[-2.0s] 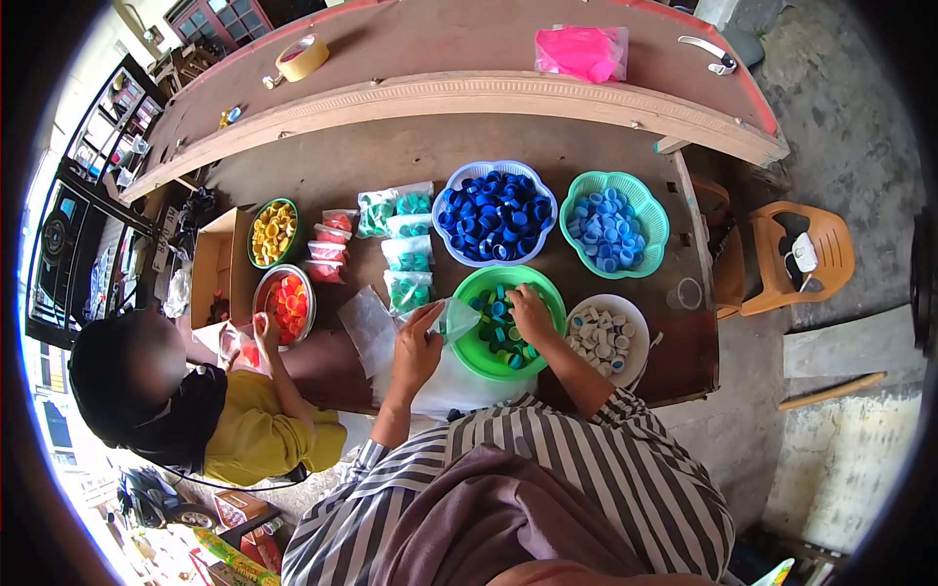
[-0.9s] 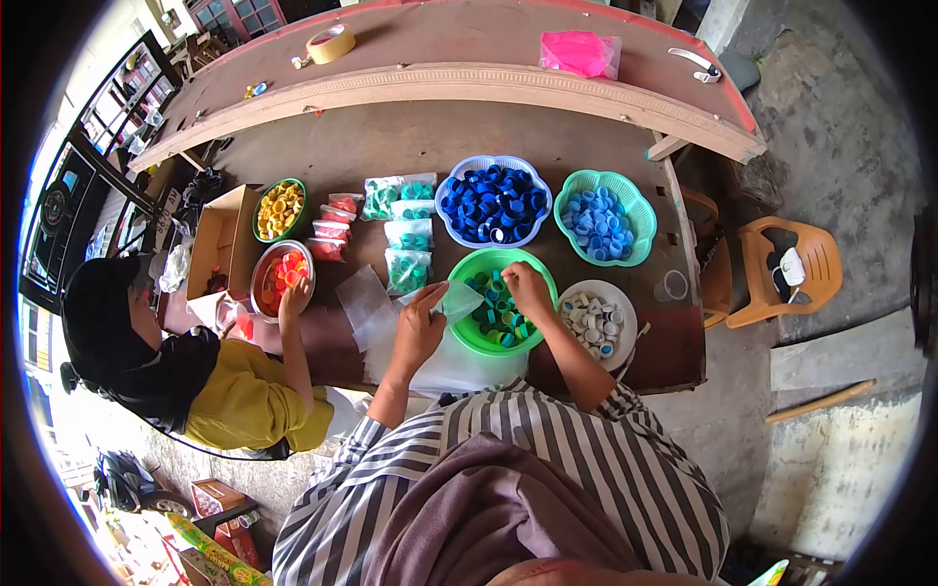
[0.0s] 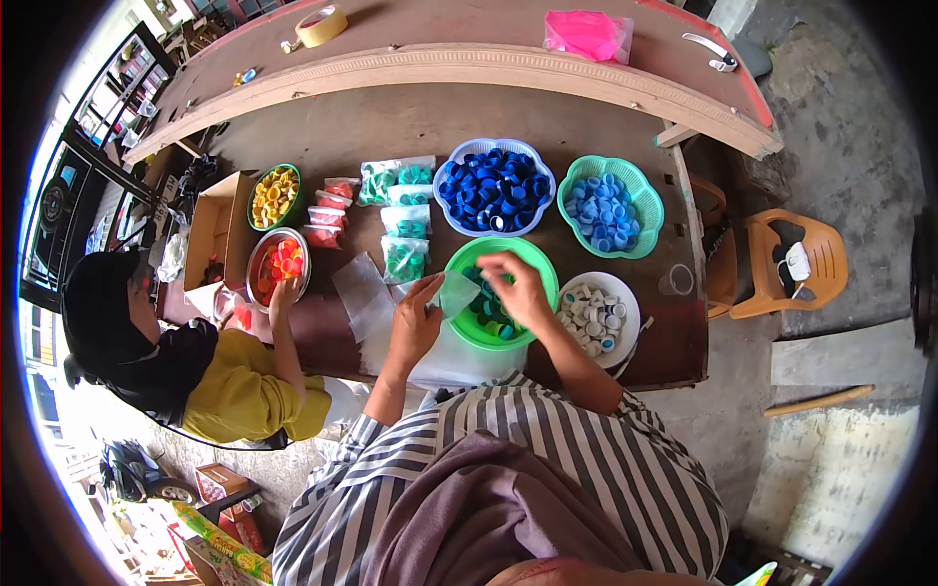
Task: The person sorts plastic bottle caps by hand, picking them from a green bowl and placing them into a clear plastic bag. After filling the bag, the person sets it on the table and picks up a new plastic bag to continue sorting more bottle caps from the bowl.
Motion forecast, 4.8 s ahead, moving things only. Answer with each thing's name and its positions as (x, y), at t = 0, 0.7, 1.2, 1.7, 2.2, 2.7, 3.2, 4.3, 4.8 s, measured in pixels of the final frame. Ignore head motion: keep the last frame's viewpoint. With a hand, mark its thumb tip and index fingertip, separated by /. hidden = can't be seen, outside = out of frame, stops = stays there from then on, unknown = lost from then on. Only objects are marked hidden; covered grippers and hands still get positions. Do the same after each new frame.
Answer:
clear plastic bag: (453, 294) (451, 296) (424, 305) (435, 285) (448, 277) (448, 275) (445, 281) (412, 281) (451, 280)
left hand: (432, 310)/(443, 276) (427, 312)/(438, 278) (399, 318)/(409, 282) (411, 300)/(424, 266) (426, 293)/(439, 258) (422, 289)/(436, 256) (421, 296)/(433, 262) (387, 299)/(400, 264) (428, 296)/(440, 259)
right hand: (482, 278)/(481, 260) (503, 270)/(502, 250) (515, 269)/(509, 263) (514, 280)/(514, 257) (491, 253)/(492, 247) (510, 287)/(508, 283) (484, 315)/(487, 316) (493, 305)/(496, 306) (497, 258)/(507, 249)

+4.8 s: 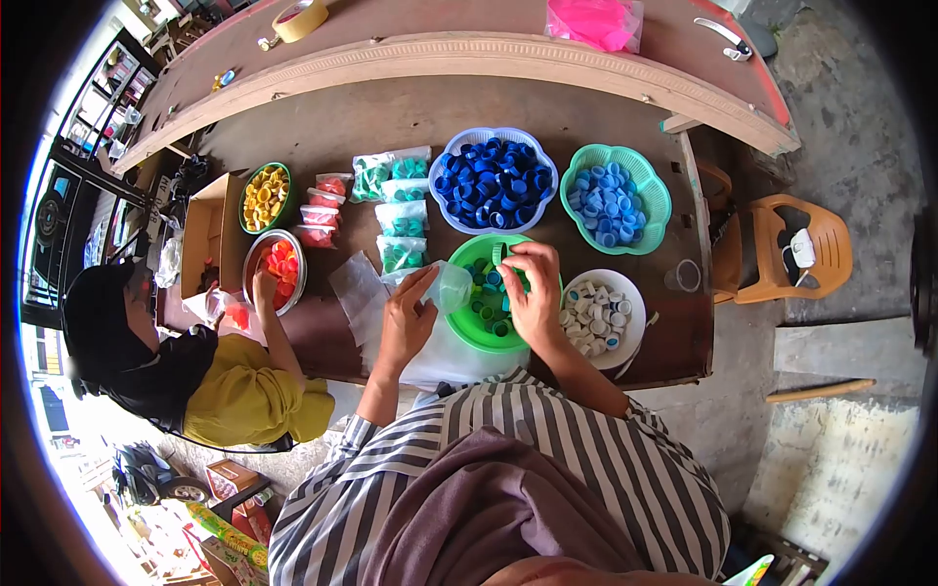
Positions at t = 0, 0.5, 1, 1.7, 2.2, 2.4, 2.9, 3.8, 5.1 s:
clear plastic bag: (450, 289) (454, 286) (459, 296) (432, 290) (448, 278) (450, 275) (450, 270) (434, 286) (425, 293)
left hand: (427, 306)/(437, 267) (429, 300)/(442, 264) (433, 312)/(447, 277) (412, 310)/(422, 273) (422, 299)/(434, 263) (425, 298)/(437, 261) (426, 293)/(438, 255) (414, 308)/(422, 269) (407, 316)/(412, 278)
right hand: (497, 269)/(508, 260) (503, 322)/(498, 318) (517, 286)/(517, 279) (518, 278)/(514, 273) (527, 266)/(521, 265) (521, 284)/(517, 275) (479, 272)/(481, 275) (479, 248)/(477, 242) (481, 312)/(474, 313)

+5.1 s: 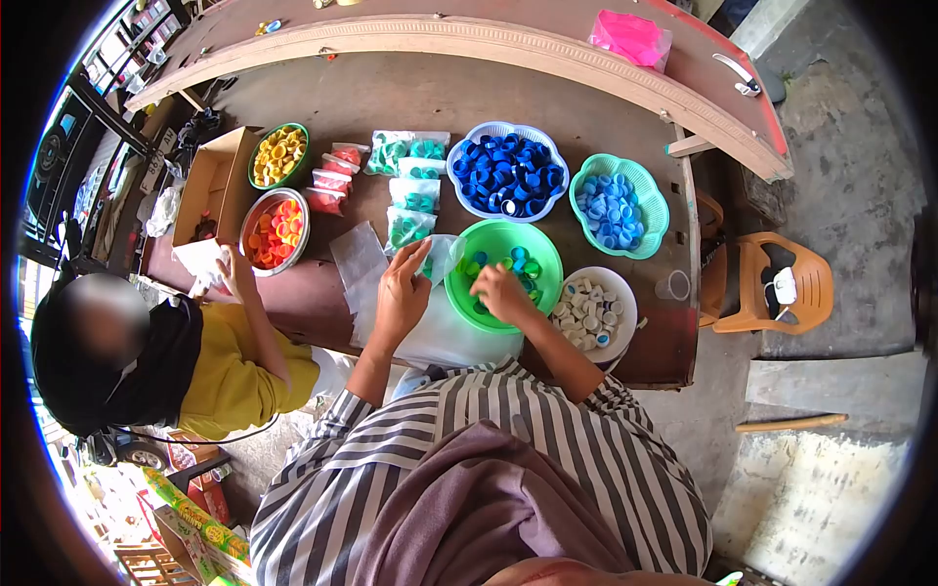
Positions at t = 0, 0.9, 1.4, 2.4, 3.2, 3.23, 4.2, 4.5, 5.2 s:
left hand: (418, 279)/(430, 241) (431, 269)/(446, 229) (430, 268)/(444, 230) (420, 284)/(431, 242) (429, 279)/(436, 238) (429, 278)/(437, 238) (431, 278)/(438, 237) (433, 275)/(444, 235) (438, 276)/(447, 235)
right hand: (482, 292)/(476, 293) (490, 292)/(491, 289) (497, 302)/(497, 294) (476, 293)/(479, 293) (500, 292)/(506, 297) (501, 292)/(506, 296) (507, 259)/(510, 253) (507, 288)/(518, 279) (466, 264)/(467, 243)

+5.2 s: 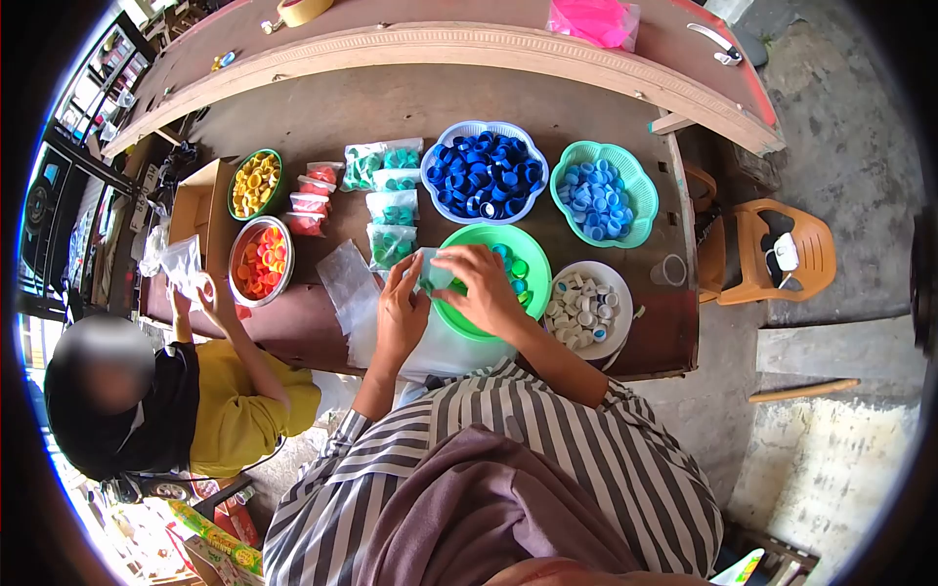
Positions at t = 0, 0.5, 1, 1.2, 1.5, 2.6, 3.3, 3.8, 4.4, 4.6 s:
clear plastic bag: (434, 271) (432, 272) (431, 275) (430, 278) (425, 281) (416, 305) (488, 262) (509, 254) (517, 262) (504, 280)
green bottle cap: hidden hidden (503, 270) (487, 249) (452, 253) hidden hidden hidden hidden hidden
left hand: (419, 295)/(422, 253) (413, 295)/(415, 254) (411, 300)/(414, 259) (412, 300)/(416, 260) (407, 302)/(407, 262) (416, 308)/(389, 251) (472, 345)/(471, 293) (475, 335)/(478, 294) (487, 319)/(491, 288) (488, 293)/(487, 263)
right hand: (443, 281)/(440, 261) (501, 311)/(498, 299) (503, 279)/(505, 270) (489, 262)/(497, 241) (456, 270)/(459, 249) (444, 287)/(444, 277) (539, 220)/(544, 176) (518, 255)/(514, 237) (526, 259)/(515, 248) (515, 280)/(506, 271)

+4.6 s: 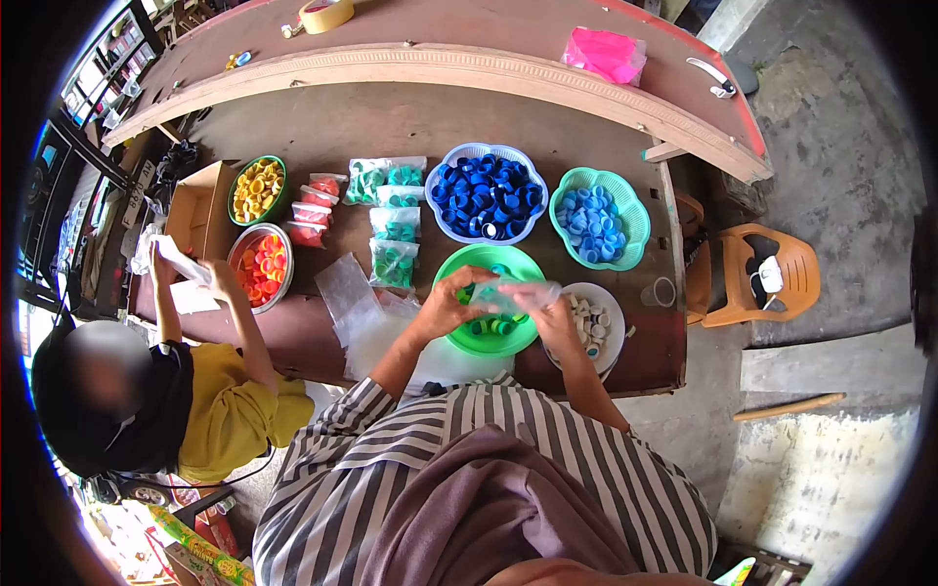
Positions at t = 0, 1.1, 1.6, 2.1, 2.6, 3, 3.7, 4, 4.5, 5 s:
clear plastic bag: (509, 297) (498, 334) (495, 328) (492, 323) (494, 314) (493, 308) (493, 313) (496, 313) (483, 308) (488, 285)
left hand: (494, 309)/(494, 281) (468, 364)/(471, 353) (472, 340)/(460, 326) (469, 352)/(467, 341) (470, 329)/(466, 325) (474, 309)/(468, 306) (476, 334)/(480, 308) (473, 329)/(480, 313) (470, 286)/(470, 287) (470, 284)/(476, 288)
right hand: (519, 298)/(510, 289) (508, 385)/(517, 346) (514, 347)/(524, 342) (502, 361)/(511, 350) (511, 339)/(520, 334) (516, 322)/(530, 317) (508, 345)/(516, 332) (510, 340)/(516, 330) (510, 295)/(509, 299) (504, 300)/(509, 282)

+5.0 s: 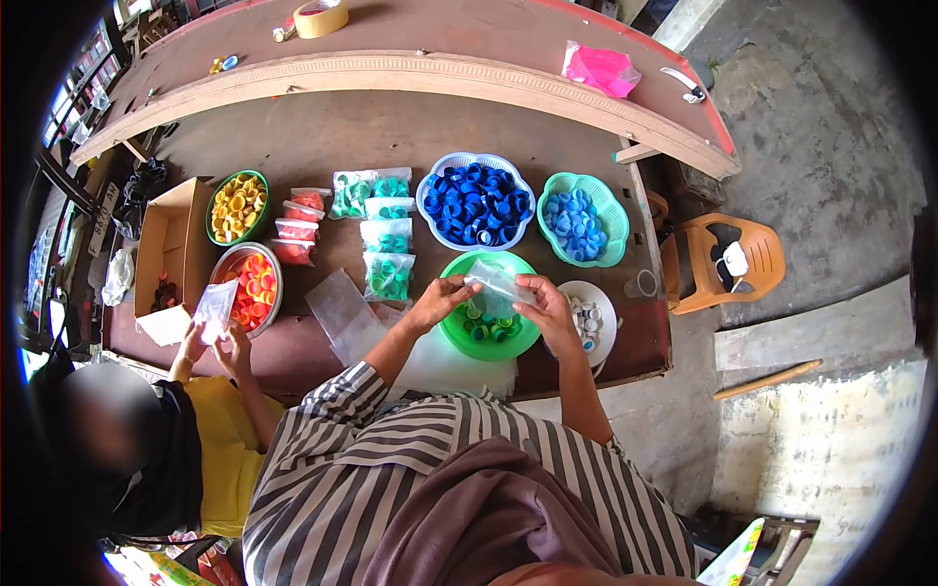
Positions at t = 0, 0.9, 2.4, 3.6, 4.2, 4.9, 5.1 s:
clear plastic bag: (497, 289) (481, 330) (479, 329) (477, 336) (476, 335) (478, 324) (481, 324)
left hand: (480, 289)/(482, 293) (457, 348)/(458, 344) (458, 361)/(458, 342) (451, 362)/(449, 355) (450, 352)/(451, 343) (458, 327)/(454, 318) (467, 325)/(467, 305)
right hand: (515, 302)/(518, 284) (495, 373)/(498, 333) (487, 369)/(499, 340) (496, 373)/(496, 363) (492, 359)/(499, 351) (504, 337)/(508, 330) (506, 335)/(509, 330)

